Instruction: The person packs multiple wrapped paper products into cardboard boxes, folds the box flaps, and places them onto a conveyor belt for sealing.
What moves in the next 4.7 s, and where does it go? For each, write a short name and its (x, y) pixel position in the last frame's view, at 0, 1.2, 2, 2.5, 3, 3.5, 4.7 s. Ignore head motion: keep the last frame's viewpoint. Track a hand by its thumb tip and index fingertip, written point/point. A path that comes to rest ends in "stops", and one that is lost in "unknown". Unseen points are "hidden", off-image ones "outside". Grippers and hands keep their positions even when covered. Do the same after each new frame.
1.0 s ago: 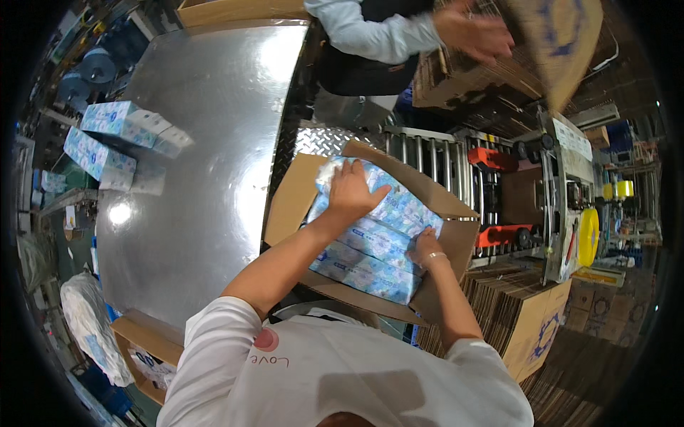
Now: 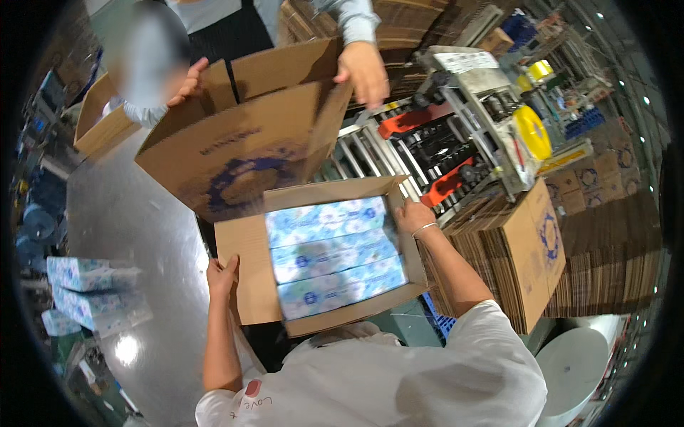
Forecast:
cardboard box of tissue packs: (329, 257) (385, 169) (462, 139) (462, 139) (462, 139) hidden hidden
left hand: (234, 255)/(227, 263) (331, 219)/(305, 212) (269, 324)/(265, 327) (305, 266)/(303, 264) (283, 283)/(277, 279) (290, 275)/(286, 274) (364, 239)/(343, 194)
right hand: (392, 212)/(406, 206) (360, 192)/(368, 172) (460, 205)/(467, 194) (494, 238)/(500, 227) (500, 254)/(499, 245) (503, 266)/(504, 256) unknown

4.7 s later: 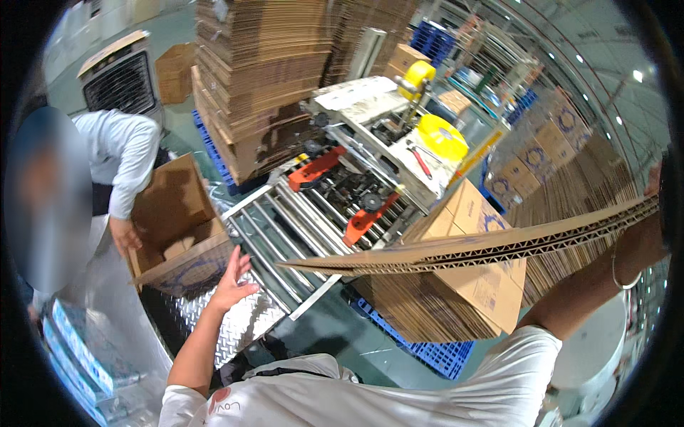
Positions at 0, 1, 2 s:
flattened printed cardboard box: hidden (365, 219) (219, 330)
left hand: (257, 289)/(240, 252) (162, 325)/(154, 319) (146, 334)/(123, 326)

